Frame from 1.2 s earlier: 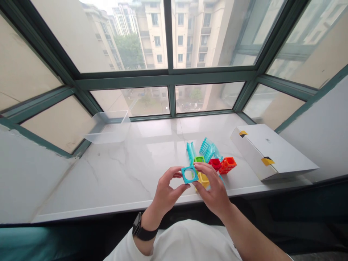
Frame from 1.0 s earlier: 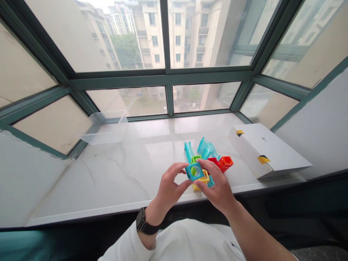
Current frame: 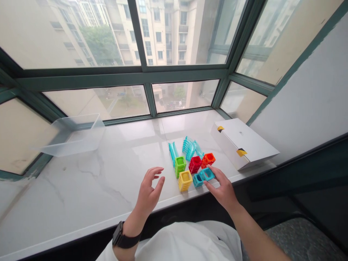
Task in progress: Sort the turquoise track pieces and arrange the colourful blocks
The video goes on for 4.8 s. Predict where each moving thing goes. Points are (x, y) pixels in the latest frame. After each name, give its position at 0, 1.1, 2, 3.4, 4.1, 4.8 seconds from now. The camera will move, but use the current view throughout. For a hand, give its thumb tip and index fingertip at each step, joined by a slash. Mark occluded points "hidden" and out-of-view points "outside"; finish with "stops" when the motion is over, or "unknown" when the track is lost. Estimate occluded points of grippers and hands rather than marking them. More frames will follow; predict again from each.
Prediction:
left hand: (162, 177)/(163, 170) (157, 181)/(158, 176) (157, 186)/(159, 182) (148, 185)/(150, 189) (156, 185)/(157, 191) (151, 182)/(155, 185)
right hand: (206, 180)/(208, 166) (199, 181)/(203, 168) (198, 181)/(204, 167) (160, 206)/(152, 194) (162, 197)/(156, 190) (161, 199)/(152, 191)

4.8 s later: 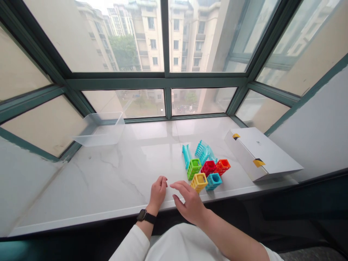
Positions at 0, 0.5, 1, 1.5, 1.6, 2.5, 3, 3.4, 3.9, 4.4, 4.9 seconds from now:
blue cube block: (215, 179) (215, 179) (215, 179) (215, 179) (215, 179) (215, 179) (215, 179) (215, 179) (215, 179) (212, 178) (197, 185)
blue cube block: (212, 183) (212, 183) (212, 183) (212, 183) (212, 183) (212, 183) (212, 183) (212, 183) (212, 183) (202, 185) (190, 187)
blue cube block: (209, 186) (209, 186) (209, 186) (209, 186) (209, 186) (209, 186) (209, 186) (209, 186) (209, 186) (198, 188) (185, 191)
yellow cube block: (197, 184) (196, 186) (179, 184) (161, 178) (161, 176) (160, 171) (155, 163) stops
yellow cube block: (195, 188) (193, 191) (173, 187) hidden hidden hidden hidden hidden (134, 180) stops
yellow cube block: (200, 181) (198, 182) (185, 181) (167, 178) (165, 176) (168, 173) (167, 176) (165, 180) (157, 188) stops
yellow cube block: (202, 178) (200, 179) (190, 179) (171, 178) (171, 178) (173, 176) (174, 180) (173, 183) (172, 178) (170, 174) (170, 174)
left hand: (165, 179)/(168, 183) (167, 179)/(169, 184) (181, 196)/(175, 176) (160, 183)/(161, 173) (158, 181)/(160, 171) (158, 173)/(158, 166) (154, 166)/(146, 156) (147, 175)/(148, 169) (157, 191)/(160, 183) (162, 188)/(165, 181) (187, 193)/(188, 177)
right hand: (177, 195)/(170, 186) (202, 184)/(196, 174) (189, 183)/(183, 172) (169, 183)/(166, 173) (168, 181)/(166, 173) (170, 179)/(172, 173) (171, 180)/(174, 172) (169, 184)/(169, 178) (169, 182)/(170, 173) (203, 175)/(203, 170) (193, 186)/(193, 177)

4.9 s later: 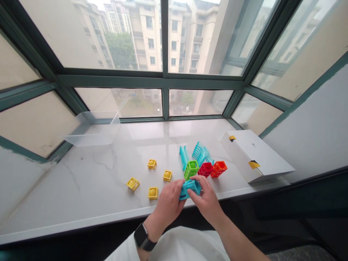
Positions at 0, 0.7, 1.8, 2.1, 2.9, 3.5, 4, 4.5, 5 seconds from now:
blue cube block: (195, 187) (166, 163) stops
blue cube block: (188, 189) (155, 173) (158, 169) stops
blue cube block: (182, 194) hidden hidden (140, 193) stops
green cube block: (192, 165) (192, 165) (191, 168) (187, 170) (173, 168) (172, 169) (173, 175) (172, 189) (168, 190)
green cube block: (191, 170) (191, 170) (189, 172) (181, 172) (165, 169) (164, 170) (165, 176) (165, 188) (159, 189)
green cube block: (189, 174) (189, 174) (188, 176) (174, 175) (151, 172) (152, 171) (149, 175) (150, 182) (150, 178)
green cube block: (187, 178) (187, 178) (188, 180) (170, 179) (155, 176) (147, 174) (146, 175) (145, 175) (144, 176)
left hand: (185, 196)/(186, 180) (156, 176)/(156, 166) (152, 185)/(152, 179) (174, 182)/(172, 167) (151, 173)/(151, 166) (152, 175)/(149, 167) (154, 177)/(152, 166) (154, 175)/(149, 178) (146, 172)/(150, 170)
right hand: (191, 188)/(191, 179) (166, 163)/(167, 160) (192, 173)/(187, 164) (187, 175)/(180, 167) (172, 172)/(171, 165) (171, 173)/(170, 166) (173, 180)/(172, 172) (173, 195)/(167, 183) (166, 194)/(166, 188)

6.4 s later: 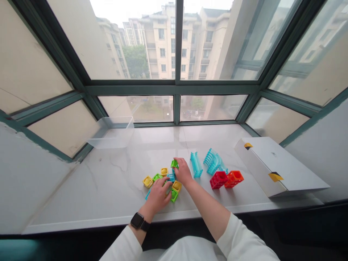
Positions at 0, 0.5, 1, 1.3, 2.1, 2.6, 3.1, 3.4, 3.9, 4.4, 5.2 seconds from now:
blue cube block: (148, 194) (146, 193) hidden hidden (150, 185) stops
yellow cube block: (164, 172) (169, 175) (171, 179) (171, 178) stops
yellow cube block: (147, 182) (151, 180) (158, 177) stops
green cube block: (175, 164) (172, 167) (171, 171) stops
green cube block: (173, 195) (172, 200) (167, 198) stops
green cube block: (157, 178) (160, 180) (164, 182) (163, 180) (164, 180) (164, 180) (164, 180) (164, 180) hidden hidden hidden
red cube block: (221, 176) (221, 176) (221, 176) (221, 176) (205, 177) (187, 190) (182, 187) stops
red cube block: (217, 181) (217, 181) (217, 181) (217, 181) (198, 180) (165, 169) stops
red cube block: (214, 184) (214, 184) (214, 184) (214, 184) (192, 182) hidden hidden hidden (150, 198) stops
orange cube block: (238, 176) (238, 176) (238, 176) (238, 176) (238, 176) (238, 176) (238, 176) (233, 178) (224, 181) (182, 176) (191, 196)
orange cube block: (233, 180) (233, 180) (233, 180) (233, 180) (233, 180) (233, 180) (233, 180) (227, 181) (217, 183) (167, 179) (166, 179)
orange cube block: (228, 183) (228, 183) (228, 183) (228, 183) (228, 183) (228, 183) (228, 183) (227, 180) (209, 187) (160, 183) (157, 185)
left hand: (170, 191)/(173, 185) (170, 194)/(172, 187) (165, 191)/(164, 178) (164, 187)/(165, 176) (194, 187)/(195, 174) (163, 173)/(165, 163) (153, 184)/(153, 178) (151, 194)/(149, 185) (175, 192)/(173, 178) (162, 184)/(162, 172) (159, 185)/(158, 173)
right hand: (175, 168)/(173, 159) (172, 169)/(170, 162) (172, 169)/(171, 164) (172, 170)/(171, 164) (204, 181)/(199, 170) (187, 195)/(184, 186) (184, 193)/(180, 183) (219, 176)/(220, 169) (218, 183)/(218, 174) (179, 177)/(183, 171) (189, 199)/(190, 190)

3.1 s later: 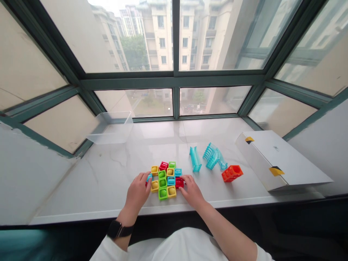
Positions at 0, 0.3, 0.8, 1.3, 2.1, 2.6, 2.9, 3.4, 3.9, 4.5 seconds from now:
orange cube block: (237, 170) (232, 172) (223, 175) (180, 170) (189, 190) (187, 190) (185, 181) (175, 163) (178, 165) (170, 166)
orange cube block: (231, 174) (225, 175) (215, 178) (163, 174) (162, 174) (156, 171) stops
orange cube block: (226, 177) (226, 174) (207, 181) (159, 178) (156, 179) (146, 171) (148, 181) (139, 189) (143, 183) (145, 178)
left hand: (151, 178)/(152, 172) (150, 188)/(148, 180) (173, 187)/(171, 173) (160, 179)/(161, 167) (158, 179)/(157, 168) (147, 169)/(146, 163) (152, 181)/(150, 173) (140, 190)/(140, 182) (153, 186)/(148, 178) (150, 178)/(148, 170)
right hand: (182, 187)/(179, 178) (218, 171)/(219, 163) (216, 178)/(217, 169) (177, 172)/(181, 166) (187, 193)/(188, 184) (185, 195)/(185, 182) (184, 186)/(185, 175) (178, 166)/(174, 158) (176, 165)/(178, 160) (170, 165)/(171, 161)

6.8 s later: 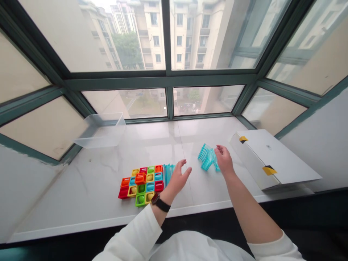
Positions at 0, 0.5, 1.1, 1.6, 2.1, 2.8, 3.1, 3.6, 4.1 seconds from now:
straight turquoise track piece: (169, 175) (169, 175) (172, 177) (174, 177) (170, 170) (170, 167) (168, 168) (166, 169) (167, 173)
curved turquoise track pieces: (206, 157) (200, 161) (188, 173) (190, 173) (190, 173) (181, 167) (177, 165) (179, 164) (177, 167)
straight turquoise track piece: (216, 162) (216, 162) (216, 162) (215, 159) (206, 164) (190, 164) (185, 164) (185, 168) (187, 172)
right hand: (215, 149)/(215, 146) (201, 156)/(200, 154) (190, 170)/(193, 162) (205, 161)/(206, 154) (201, 169)/(204, 166) (185, 175)/(188, 165) (180, 175)/(182, 165) (187, 174)/(185, 168) (173, 154)/(173, 149)

